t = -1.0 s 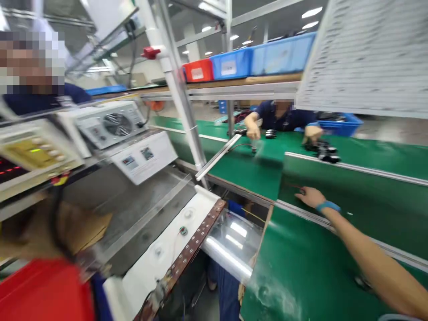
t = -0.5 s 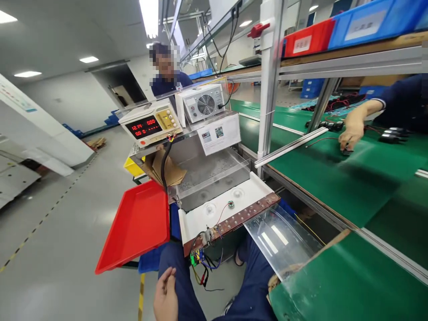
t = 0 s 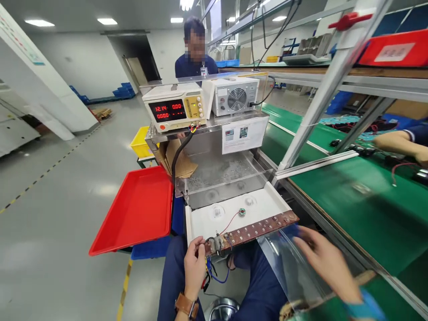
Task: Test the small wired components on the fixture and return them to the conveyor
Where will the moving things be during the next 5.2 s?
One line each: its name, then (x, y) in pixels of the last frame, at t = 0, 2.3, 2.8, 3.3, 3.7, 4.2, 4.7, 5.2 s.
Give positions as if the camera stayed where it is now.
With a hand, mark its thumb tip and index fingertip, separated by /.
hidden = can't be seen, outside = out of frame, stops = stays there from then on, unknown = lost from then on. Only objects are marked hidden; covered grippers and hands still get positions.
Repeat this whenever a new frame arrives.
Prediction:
small round component with red and black wires: hidden hidden hidden (277, 246) (216, 219) (215, 211) stops
left hand: (203, 243)/(202, 239) (185, 241)/(183, 249) (168, 234)/(173, 229) (128, 281)/(133, 256) (199, 241)/(207, 238) (208, 256)/(213, 267) (212, 227)/(215, 233) (220, 218)/(219, 220)

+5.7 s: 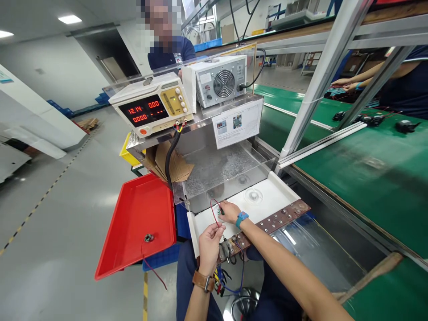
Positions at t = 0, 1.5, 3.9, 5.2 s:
small round component with red and black wires: (221, 211) (221, 213) outside hidden
left hand: (225, 226)/(223, 224) (234, 234)/(234, 230) (263, 233)/(258, 226) (218, 240)/(225, 241)
right hand: (220, 215)/(220, 209) (220, 217)/(220, 210) outside (219, 218)/(221, 211)

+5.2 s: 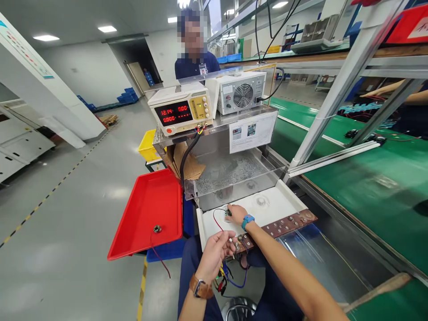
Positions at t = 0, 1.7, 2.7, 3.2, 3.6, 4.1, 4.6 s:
small round component with red and black wires: (229, 212) (229, 214) outside outside stops
small round component with red and black wires: hidden hidden hidden outside outside (251, 237) (225, 210)
right hand: (226, 218)/(228, 211) (228, 218)/(227, 213) (389, 194)/(402, 197) outside unknown

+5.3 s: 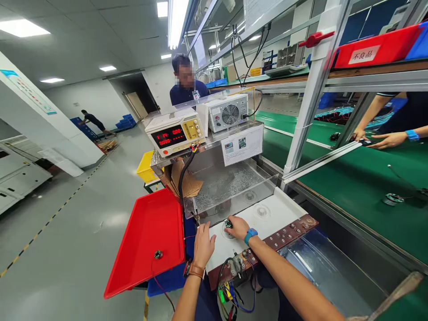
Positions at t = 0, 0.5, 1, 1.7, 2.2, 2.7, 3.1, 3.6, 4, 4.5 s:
left hand: (211, 234)/(210, 222) (198, 249)/(200, 253) (237, 265)/(240, 275) (246, 239)/(241, 244) (245, 240)/(244, 246) (245, 245)/(244, 247) stops

